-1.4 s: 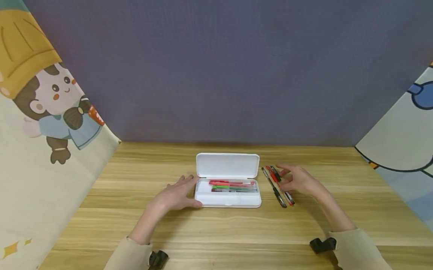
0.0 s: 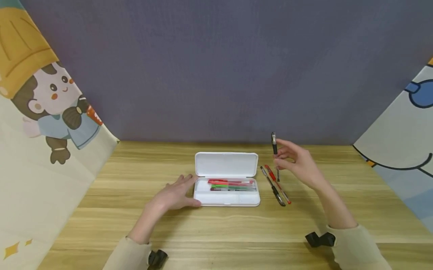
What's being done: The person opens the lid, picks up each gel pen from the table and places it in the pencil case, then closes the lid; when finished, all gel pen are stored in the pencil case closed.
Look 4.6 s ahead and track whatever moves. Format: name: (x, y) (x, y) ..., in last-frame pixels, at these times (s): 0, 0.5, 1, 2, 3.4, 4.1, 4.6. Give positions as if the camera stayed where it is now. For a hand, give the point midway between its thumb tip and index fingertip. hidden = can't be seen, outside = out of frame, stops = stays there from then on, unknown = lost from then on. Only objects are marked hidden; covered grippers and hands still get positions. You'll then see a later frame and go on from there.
black gel pen: (276, 157) (251, 155) (236, 167) (236, 180) (236, 184) stops
right hand: (278, 152) (251, 151) (234, 163) (232, 178) (262, 161) (274, 165) (275, 169)

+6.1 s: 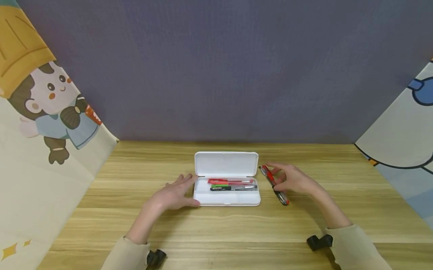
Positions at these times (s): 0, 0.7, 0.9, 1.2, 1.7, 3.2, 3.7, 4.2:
red gel pen: (276, 184) (281, 175) (282, 168) (281, 157) (259, 151) (233, 179) stops
right hand: (273, 177) (280, 167) (282, 161) (282, 152) (260, 147) (232, 177) (233, 177) (236, 170)

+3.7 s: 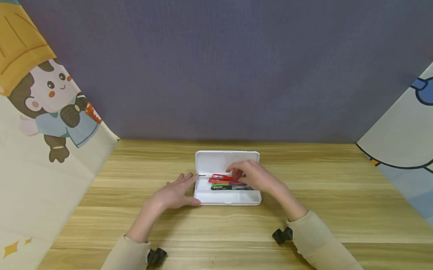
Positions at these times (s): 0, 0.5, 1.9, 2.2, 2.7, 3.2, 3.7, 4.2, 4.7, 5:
black gel pen: (275, 185) (275, 185) (275, 185) (275, 185) (273, 185) (274, 185) (275, 185) (275, 178) (277, 157) (265, 151)
right hand: (235, 176) (238, 169) (268, 174) (269, 176) (271, 180) (272, 180) (274, 181) (274, 172) (279, 151) (268, 145)

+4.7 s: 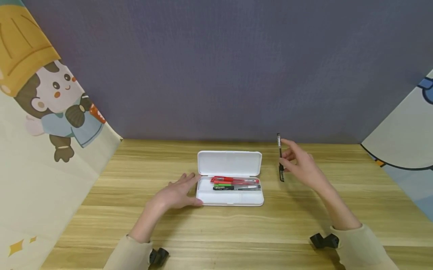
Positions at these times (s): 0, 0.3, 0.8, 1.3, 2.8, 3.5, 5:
black gel pen: (280, 157) (268, 152) (238, 158) (236, 172) (238, 182) (238, 182) hidden
white pencil case with hinged lid: (230, 178) (230, 178) (230, 178) (230, 178) (230, 178) (231, 177) (229, 188)
right hand: (283, 151) (271, 145) (237, 153) (229, 169) (261, 133) (249, 151) (244, 191)

